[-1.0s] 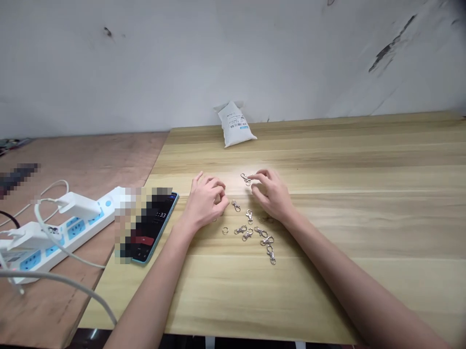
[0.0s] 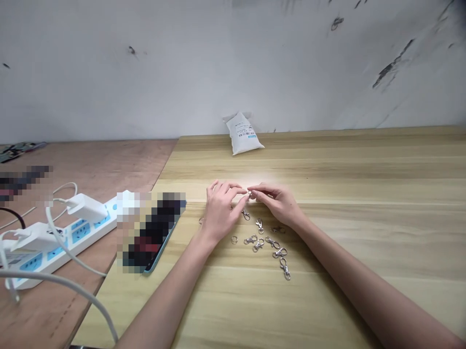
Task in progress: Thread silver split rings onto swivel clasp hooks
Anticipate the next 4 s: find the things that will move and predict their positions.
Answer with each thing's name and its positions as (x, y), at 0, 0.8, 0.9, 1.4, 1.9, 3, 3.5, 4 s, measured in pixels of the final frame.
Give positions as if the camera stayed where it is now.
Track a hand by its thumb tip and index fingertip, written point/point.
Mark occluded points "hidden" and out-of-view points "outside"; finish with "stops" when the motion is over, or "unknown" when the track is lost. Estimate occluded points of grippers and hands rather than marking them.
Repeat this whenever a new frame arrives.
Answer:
right hand: (253, 193)/(246, 192) (255, 189)/(256, 190) (253, 190)/(258, 193) (250, 200)/(250, 203) (249, 200)/(247, 203) (247, 200)/(243, 201) (249, 195)/(242, 194) (247, 199)/(241, 198)

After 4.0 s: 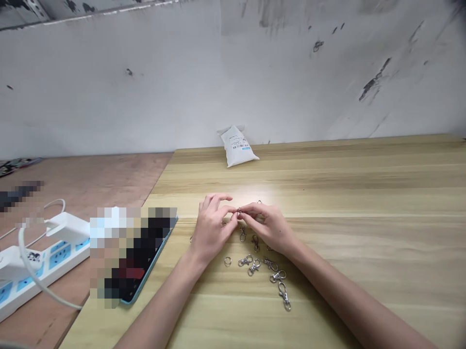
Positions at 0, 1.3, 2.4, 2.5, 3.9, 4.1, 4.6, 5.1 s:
silver swivel clasp hook: (240, 211) (242, 215) (240, 211) (240, 211) (239, 211) (240, 216) (239, 232) hidden
silver split ring: (237, 210) (239, 215) (237, 211) (237, 211) (233, 210) (235, 219) (223, 227) hidden
left hand: (235, 213)/(239, 214) (238, 218)/(240, 219) (233, 214)/(235, 217) (232, 214)/(235, 216) (228, 213)/(231, 216) (232, 218)/(233, 223) (217, 225)/(216, 228) (228, 259)/(235, 234)
right hand: (241, 215)/(235, 214) (244, 214)/(239, 219) (245, 213)/(238, 212) (245, 213)/(239, 214) (244, 213)/(243, 217) (245, 213)/(237, 214) (247, 230)/(238, 233) (264, 197)/(256, 199)

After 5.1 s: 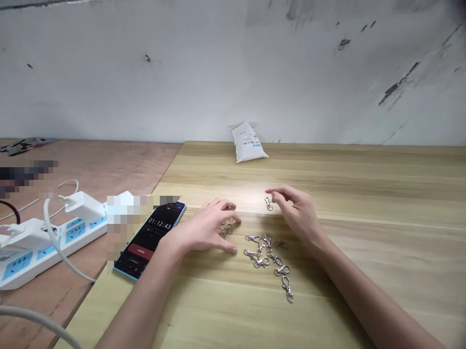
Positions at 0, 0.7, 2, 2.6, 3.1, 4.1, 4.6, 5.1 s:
silver swivel clasp with ring: (269, 204) (263, 206) (253, 205) (247, 204) (248, 209) (249, 206) (248, 205) (250, 208)
silver split ring: (235, 252) (237, 223) hidden (237, 224) stops
left hand: (235, 249)/(242, 227) (234, 219)/(240, 220) (250, 209)/(250, 213) (239, 204)/(241, 206) (243, 214)/(245, 217) (247, 205)/(247, 211) (246, 204)/(246, 209) (243, 207)/(250, 201)
right hand: (274, 193)/(265, 195) (262, 211)/(265, 211) (252, 205)/(259, 207) (250, 209)/(252, 212) (252, 207)/(254, 208) (252, 204)/(248, 209) (250, 207)/(243, 204) (252, 210)/(250, 215)

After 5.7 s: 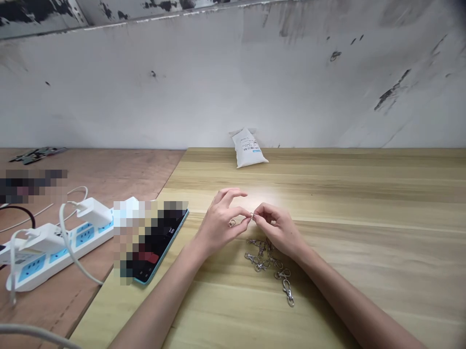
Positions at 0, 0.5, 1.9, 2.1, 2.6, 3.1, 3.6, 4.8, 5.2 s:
silver swivel clasp with ring: (253, 216) (253, 222) (249, 215) (249, 216) (248, 212) (248, 212) (252, 212) (247, 212) (245, 211)
left hand: (247, 217)/(252, 218) (248, 221)/(253, 222) (242, 210)/(247, 211) (243, 212)/(248, 212) (244, 214)/(248, 216) (243, 212)/(245, 214) (241, 211)/(244, 214) (242, 214)/(244, 218) (236, 209)/(239, 212)
right hand: (255, 217)/(257, 224) (257, 222)/(262, 229) (251, 213)/(246, 216) (252, 212)/(246, 215) (251, 212)/(246, 215) (249, 216)/(247, 223) (258, 204)/(254, 217) (256, 212)/(252, 213) (256, 214)/(251, 216)

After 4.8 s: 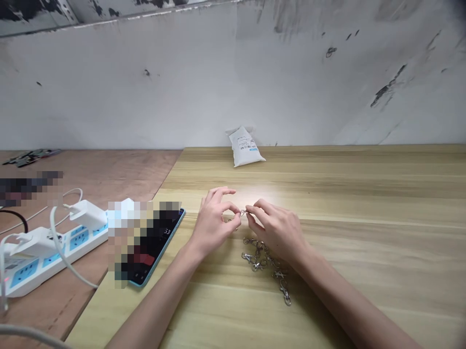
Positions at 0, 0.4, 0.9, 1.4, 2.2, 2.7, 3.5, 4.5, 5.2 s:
right hand: (253, 211)/(248, 212) (252, 213)/(248, 215) (247, 218)/(244, 222) (245, 218)/(240, 218) (248, 215)/(242, 215) (250, 208)/(246, 214) (247, 213)/(242, 216) (246, 216)/(238, 216) (247, 212)/(240, 210)

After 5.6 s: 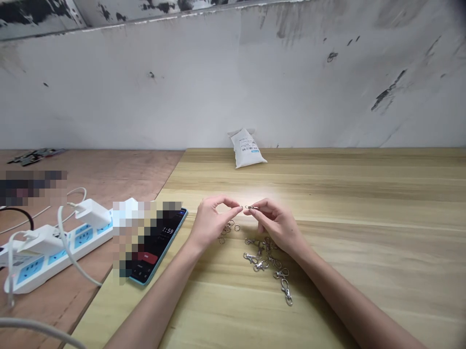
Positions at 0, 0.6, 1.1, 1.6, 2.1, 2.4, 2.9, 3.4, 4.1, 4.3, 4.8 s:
silver swivel clasp with ring: (250, 207) (246, 210) (243, 212) (245, 216) (247, 212) (246, 211) (245, 211) (247, 207) (254, 207) stops
silver split ring: (237, 228) (237, 228) (237, 228) (237, 228) (237, 228) (237, 228) (237, 228) (237, 228) (238, 228) (239, 219) (242, 208)
left hand: (243, 207)/(240, 210) (246, 213)/(241, 215) (245, 215)/(245, 209) (246, 220)/(240, 220) (244, 218)/(246, 217) (237, 208)/(239, 211) (243, 214)/(244, 212) (240, 207)/(240, 210) (237, 228)/(238, 230) (237, 223)/(237, 228) (239, 214)/(242, 210)
right hand: (251, 210)/(251, 212) (251, 211)/(246, 211) (251, 215)/(244, 214) (250, 219)/(243, 220) (252, 214)/(245, 213) (251, 212)/(247, 214) (250, 211)/(245, 214) (252, 207)/(249, 212) (261, 207)/(259, 209) (254, 238)/(259, 242) (253, 235)/(251, 239)

